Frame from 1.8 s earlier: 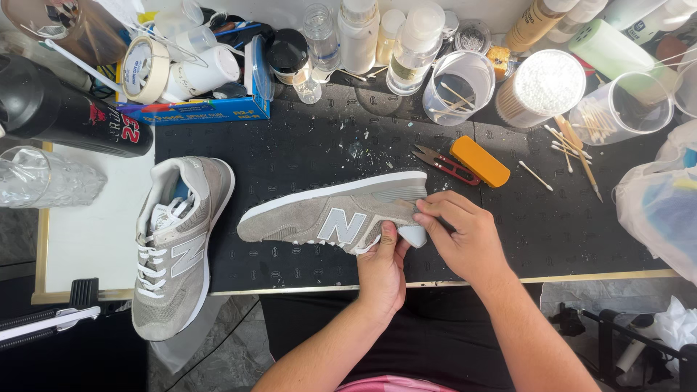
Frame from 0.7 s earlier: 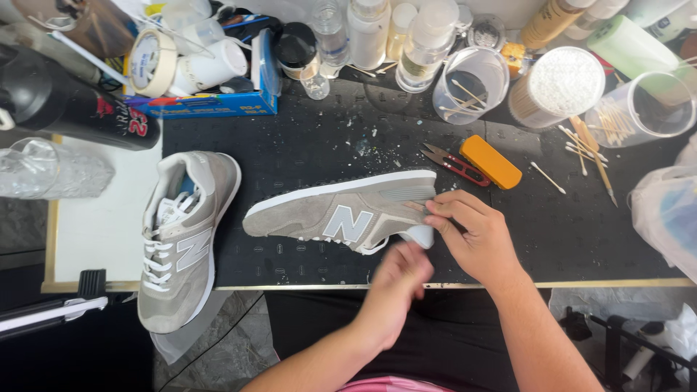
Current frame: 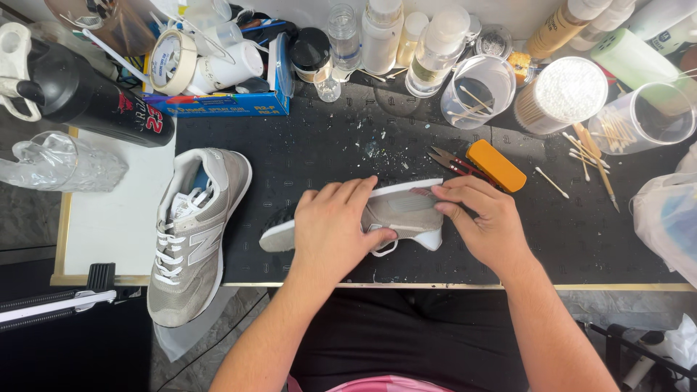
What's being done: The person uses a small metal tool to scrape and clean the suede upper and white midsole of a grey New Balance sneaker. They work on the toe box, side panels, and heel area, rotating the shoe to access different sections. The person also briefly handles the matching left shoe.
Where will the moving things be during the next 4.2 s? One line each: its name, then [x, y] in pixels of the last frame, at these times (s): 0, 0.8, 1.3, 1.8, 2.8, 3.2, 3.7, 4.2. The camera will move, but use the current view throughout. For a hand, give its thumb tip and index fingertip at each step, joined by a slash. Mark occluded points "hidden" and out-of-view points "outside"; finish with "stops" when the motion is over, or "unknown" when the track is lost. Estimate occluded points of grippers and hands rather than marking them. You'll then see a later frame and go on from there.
grey New Balance sneaker: [355, 220] [361, 206] stops
metal utility knife with red end: [451, 203] [416, 193] [410, 195] stops
left hand: [394, 243]/[372, 181] [397, 223]/[362, 160] [397, 224]/[363, 162] [395, 223]/[363, 161] [392, 232]/[362, 158] stops
right hand: [438, 207]/[435, 191] [417, 201]/[417, 191] [412, 204]/[413, 196] stops

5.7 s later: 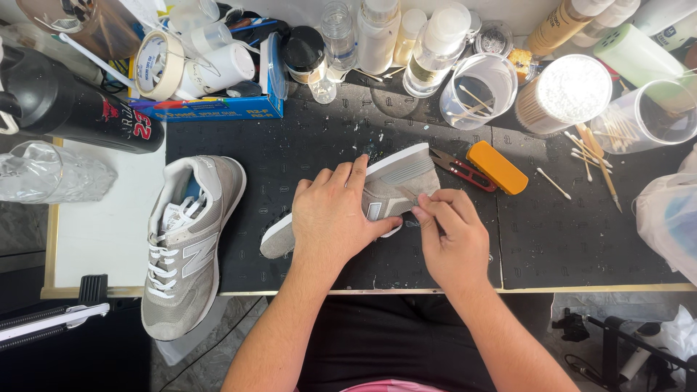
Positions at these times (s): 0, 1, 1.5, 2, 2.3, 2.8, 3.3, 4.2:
grey New Balance sneaker: [356, 203] [361, 204] [370, 211] stops
metal utility knife with red end: [425, 208] [438, 205] [450, 205] [439, 211] [434, 210] [429, 213] [429, 214] [422, 221]
left hand: [399, 230]/[361, 156] [400, 226]/[359, 159] [411, 223]/[350, 169] stops
right hand: [417, 209]/[419, 201] [430, 203]/[434, 196] [435, 206]/[436, 195] [431, 205]/[434, 198] [427, 209]/[430, 198] [423, 213]/[424, 199] [422, 212]/[424, 199] [412, 218]/[413, 205]

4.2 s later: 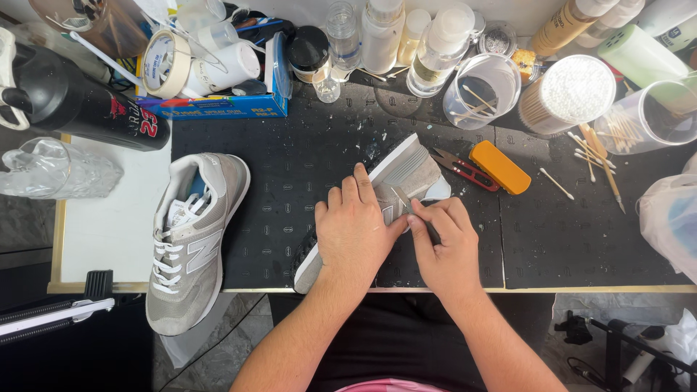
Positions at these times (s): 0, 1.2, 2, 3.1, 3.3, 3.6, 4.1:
grey New Balance sneaker: [372, 210] [355, 234] [355, 210] stops
metal utility knife with red end: [423, 221] [458, 213] [459, 222] [452, 223] [455, 223] [454, 227] [455, 231]
left hand: [410, 222]/[354, 167] [419, 256]/[391, 173] [410, 233]/[411, 169] stops
right hand: [413, 218]/[414, 206] [443, 215]/[440, 202] [441, 221]/[445, 210] [438, 226]/[439, 215] [440, 226]/[444, 217] [438, 230]/[446, 226] [438, 232]/[451, 229]

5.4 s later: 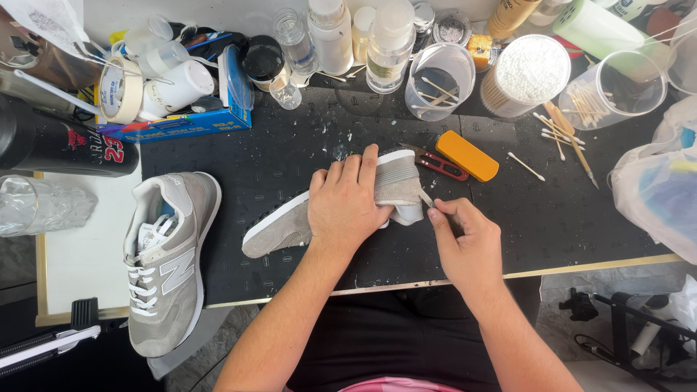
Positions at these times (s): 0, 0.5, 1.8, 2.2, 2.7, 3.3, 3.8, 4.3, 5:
grey New Balance sneaker: [338, 204] [338, 202] [337, 205] [337, 207] [336, 205] [336, 206] [322, 210] stops
metal utility knife with red end: [444, 217] [441, 217] [432, 217] [433, 219] [430, 217] [439, 213] [449, 215] [438, 211] [434, 214]
left hand: [391, 199]/[370, 148] [393, 191]/[367, 148] [400, 190]/[366, 147] [397, 191]/[367, 148] [398, 188]/[365, 145] [395, 195]/[367, 147] [377, 211]/[357, 153] [380, 214]/[362, 157] [384, 212]/[365, 158]
right hand: [432, 212]/[437, 209] [430, 212]/[432, 209] [420, 215]/[423, 213] [421, 215]/[424, 213] [419, 214]/[422, 212] [429, 211]/[433, 204] [437, 221]/[440, 209] [419, 215]/[429, 207] [418, 219]/[426, 216]

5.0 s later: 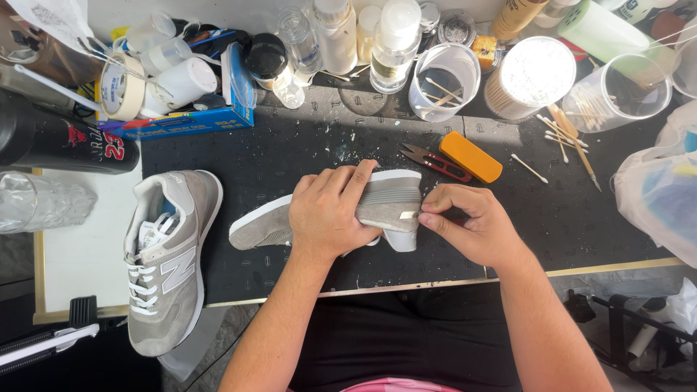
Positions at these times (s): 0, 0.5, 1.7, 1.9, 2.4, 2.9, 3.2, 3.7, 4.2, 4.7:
grey New Balance sneaker: [330, 212] [331, 215] [328, 194] [322, 186] [324, 187] [324, 186] [324, 187] [322, 188] [324, 186] [331, 187]
metal utility knife with red end: [438, 216] [435, 205] [403, 185] [387, 184] [360, 190] [358, 190] [366, 184] [355, 200] [351, 207] [394, 206]
left hand: [388, 213]/[371, 159] [367, 230]/[343, 165] [328, 193]/[303, 171] [318, 174]/[300, 147] [320, 174]/[307, 147] [321, 174]/[309, 149] [322, 176]/[309, 148] [311, 172]/[305, 149] [296, 164]/[308, 150] [315, 185]/[306, 146]
right hand: [422, 220]/[430, 218] [424, 213]/[424, 202] [395, 195]/[394, 181] [380, 190]/[383, 180] [358, 194]/[359, 187] [355, 188]/[358, 186] [362, 186]/[362, 180] [353, 207]/[352, 197] [348, 210]/[345, 203] [393, 221]/[390, 192]

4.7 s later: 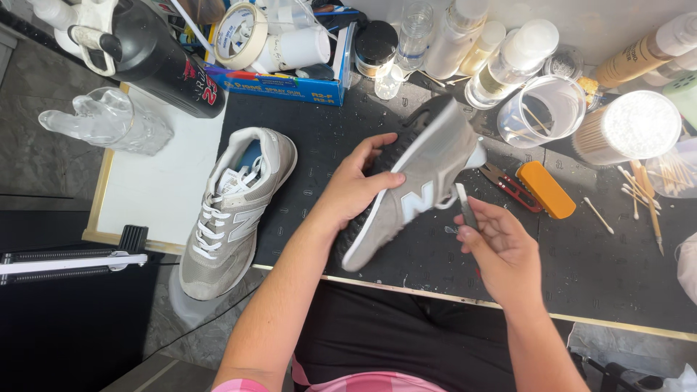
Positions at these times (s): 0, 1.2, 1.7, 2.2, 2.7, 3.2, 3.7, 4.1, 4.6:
grey New Balance sneaker: [412, 183] [436, 190] [460, 200] [456, 195] [465, 206] [450, 206] [456, 218] [451, 219] [461, 219]
metal utility knife with red end: [469, 218] [530, 244] [534, 229] [530, 224] [535, 232] stops
left hand: [401, 177]/[395, 138] [390, 211]/[400, 185] [437, 222]/[389, 155] [406, 191]/[355, 150] [413, 231]/[393, 170] [371, 258]/[387, 221] [447, 284]/[438, 211] [399, 235]/[382, 194] [395, 206]/[391, 184]
right hand: [466, 232]/[468, 204] [520, 209]/[517, 185] [545, 204]/[543, 178] [549, 197]/[540, 172] [570, 207]/[544, 175] [536, 201]/[536, 188] [537, 204]/[542, 184] [531, 206]/[538, 185] [536, 207]/[545, 186]

